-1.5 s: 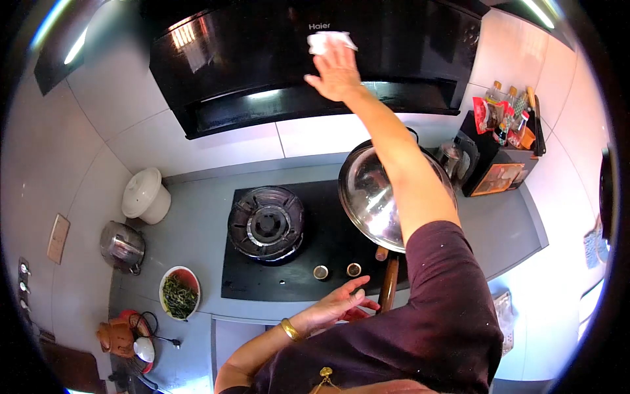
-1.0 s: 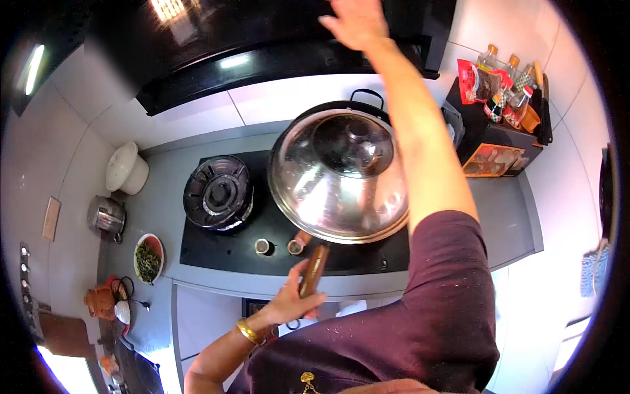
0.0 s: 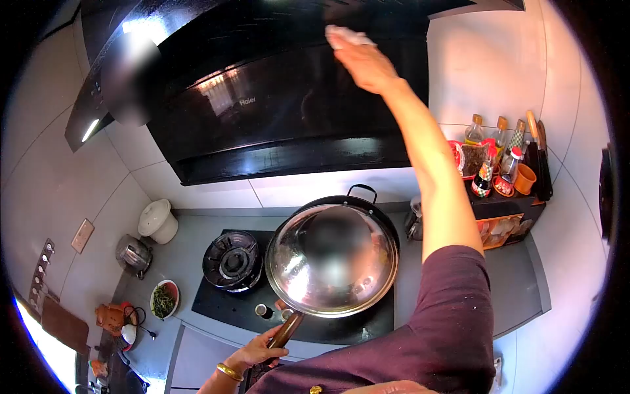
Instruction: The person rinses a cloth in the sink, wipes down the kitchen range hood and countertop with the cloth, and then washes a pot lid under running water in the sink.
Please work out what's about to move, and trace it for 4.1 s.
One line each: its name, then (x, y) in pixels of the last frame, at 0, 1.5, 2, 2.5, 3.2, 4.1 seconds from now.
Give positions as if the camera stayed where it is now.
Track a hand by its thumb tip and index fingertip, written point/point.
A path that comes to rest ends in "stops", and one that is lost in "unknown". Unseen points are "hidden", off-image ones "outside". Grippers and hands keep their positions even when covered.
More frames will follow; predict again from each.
white cloth: (350, 36) (118, 106) (75, 127) (63, 142) (75, 125) (132, 102)
left hand: (289, 354)/(289, 328) (213, 346)/(232, 336) (221, 340)/(241, 331) (173, 301)/(193, 291) (133, 251)/(146, 243) (142, 223)/(152, 219)
right hand: (344, 57)/(334, 38) (122, 103)/(117, 102) (83, 136)/(76, 129) (73, 157)/(64, 147) (92, 142)/(91, 133) (143, 123)/(144, 109)

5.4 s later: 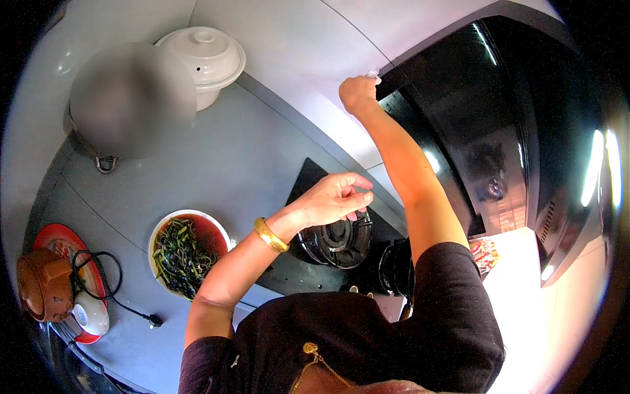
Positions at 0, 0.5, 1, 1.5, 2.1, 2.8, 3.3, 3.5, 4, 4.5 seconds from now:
white cloth: (373, 77) (368, 106) (408, 72) (415, 108) (438, 166) (454, 178) (399, 119) (412, 140) (453, 190) (475, 236)
left hand: (371, 197)/(370, 190) (380, 218)/(378, 207) (372, 214)/(365, 206) (374, 141)/(357, 128) (382, 128)/(376, 131) (394, 122)/(383, 124) (381, 143)/(370, 138) (375, 144)/(363, 138) (369, 167)/(353, 157) (425, 231)/(415, 219)
right hand: (353, 95)/(353, 91) (377, 101)/(372, 89) (400, 89)/(389, 77) (411, 119)/(407, 106) (443, 181)/(439, 173) (443, 168)/(439, 174) (401, 131)/(397, 127) (419, 153)/(415, 149) (455, 198)/(453, 193) (483, 239)/(483, 231)

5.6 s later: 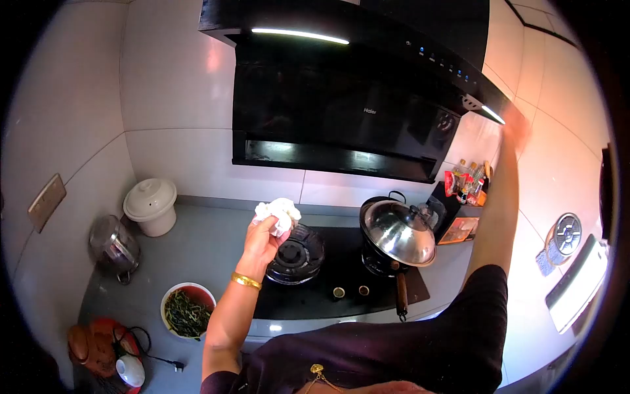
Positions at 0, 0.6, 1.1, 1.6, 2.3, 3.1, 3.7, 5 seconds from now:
white cloth: (278, 214) (301, 267) (343, 321) (336, 377) outside outside outside hidden
left hand: (277, 216)/(277, 207) (301, 269)/(299, 259) (345, 326)/(335, 314) (326, 382)/(319, 374) outside unknown
right hand: (508, 101)/(517, 106) (511, 112)/(522, 108) outside outside outside outside outside unknown

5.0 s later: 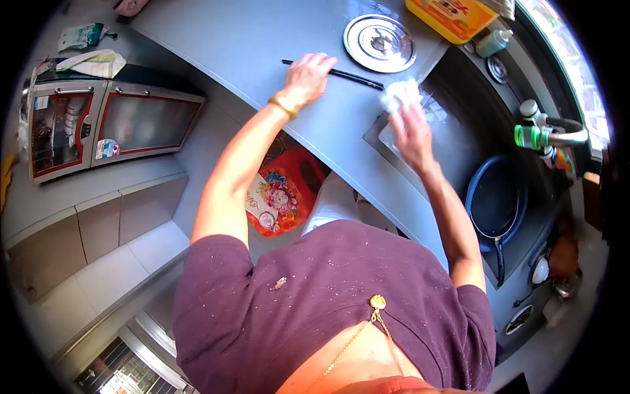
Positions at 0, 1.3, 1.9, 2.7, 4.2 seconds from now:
white cloth: (401, 97) (370, 80) (443, 25) (432, 42) (377, 80)
round steel pot lid: (379, 43) (379, 43) (379, 43) (393, 50) (292, 22)
pair of black chopsticks: (333, 72) (333, 13) outside stops
left hand: (323, 72)/(330, 63) (308, 55)/(312, 48) (354, 27)/(337, 23) (383, 43)/(386, 41) (269, 32)/(275, 27)
right hand: (388, 120)/(393, 101) (349, 132)/(357, 111) (435, 49)/(438, 48) (422, 53)/(427, 54) (346, 116)/(351, 96)

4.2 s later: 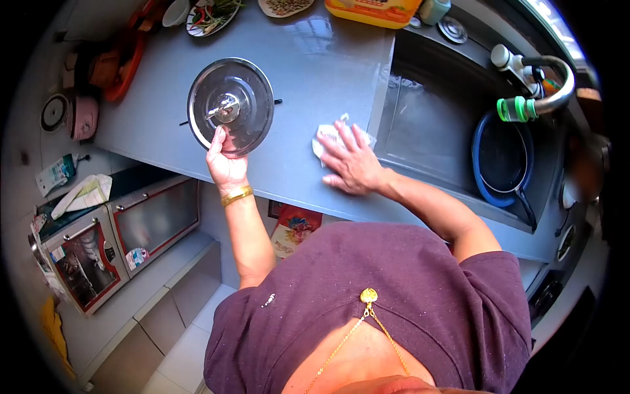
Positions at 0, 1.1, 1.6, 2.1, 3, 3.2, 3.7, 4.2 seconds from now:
white cloth: (338, 140) (455, 104) (439, 98) (420, 81) hidden hidden (275, 82) (275, 82)
round steel pot lid: (230, 106) (249, 101) (246, 112) (237, 113) (267, 104) (332, 93) (564, 171) (574, 167)
left hand: (216, 132)/(218, 124) (226, 134)/(232, 122) (226, 144)/(231, 133) (222, 142)/(227, 132) (243, 135)/(251, 120) (296, 123)/(306, 104) (555, 166)/(560, 158) (565, 160)/(569, 142)
right hand: (326, 172)/(323, 146) (466, 92)/(468, 94) (460, 73)/(447, 87) (422, 57)/(421, 74) (499, 112)/(463, 92) (535, 121)/(510, 107) (537, 79)/(539, 81) (548, 100)/(539, 95)

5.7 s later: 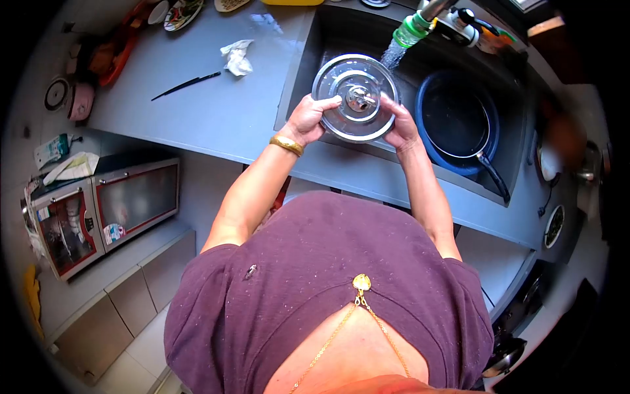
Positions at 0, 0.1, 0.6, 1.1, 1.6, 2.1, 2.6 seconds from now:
round steel pot lid: (356, 98) (368, 103) (415, 115) (438, 123) (330, 88) outside outside
left hand: (340, 99)/(346, 93) (352, 98)/(359, 94) (397, 80)/(406, 86) (424, 82)/(421, 90) (309, 92)/(318, 88) outside outside
right hand: (384, 97)/(372, 91) (393, 109)/(383, 101) (426, 134)/(421, 123) (446, 143)/(442, 133) (399, 56)/(388, 55) (441, 30)/(442, 25) (469, 33)/(470, 32)

